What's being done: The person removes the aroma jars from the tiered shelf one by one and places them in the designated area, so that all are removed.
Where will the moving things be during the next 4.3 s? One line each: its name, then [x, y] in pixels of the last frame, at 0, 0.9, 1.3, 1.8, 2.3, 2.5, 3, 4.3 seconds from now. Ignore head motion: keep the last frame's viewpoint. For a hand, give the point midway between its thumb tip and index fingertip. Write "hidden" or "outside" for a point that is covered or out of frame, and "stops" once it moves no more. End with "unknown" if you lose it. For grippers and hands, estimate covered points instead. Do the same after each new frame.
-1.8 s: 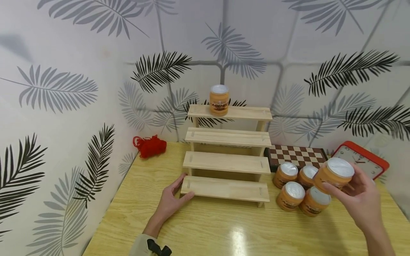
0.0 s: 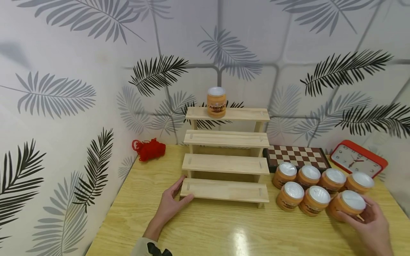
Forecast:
orange aroma jar with silver lid: [347, 206] [342, 204] [341, 204] [342, 204] [339, 201] stops
right hand: [335, 196] [331, 196] [330, 196] [330, 195] [345, 188] [349, 179] [322, 160] [258, 116]

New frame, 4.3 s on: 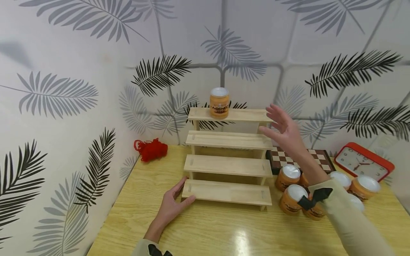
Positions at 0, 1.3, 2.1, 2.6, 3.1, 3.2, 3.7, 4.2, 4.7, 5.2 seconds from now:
orange aroma jar with silver lid: [219, 103] [219, 103] [220, 103] [226, 103] [239, 106] [241, 107] [255, 112] [275, 126] [305, 144] [337, 162]
right hand: [262, 117] [218, 100] [218, 101] [223, 100] [235, 103] [237, 104] [250, 111] [270, 122] [297, 139] [327, 156]

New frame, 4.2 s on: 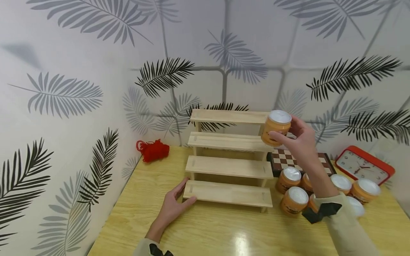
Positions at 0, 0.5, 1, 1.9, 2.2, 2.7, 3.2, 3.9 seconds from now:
orange aroma jar with silver lid: [276, 128] [306, 146] [337, 164] [388, 197] [394, 207] [381, 218] [375, 219] [377, 220]
right hand: [271, 124] [298, 141] [328, 158] [373, 188] [379, 196] [369, 207] [366, 207] [371, 207]

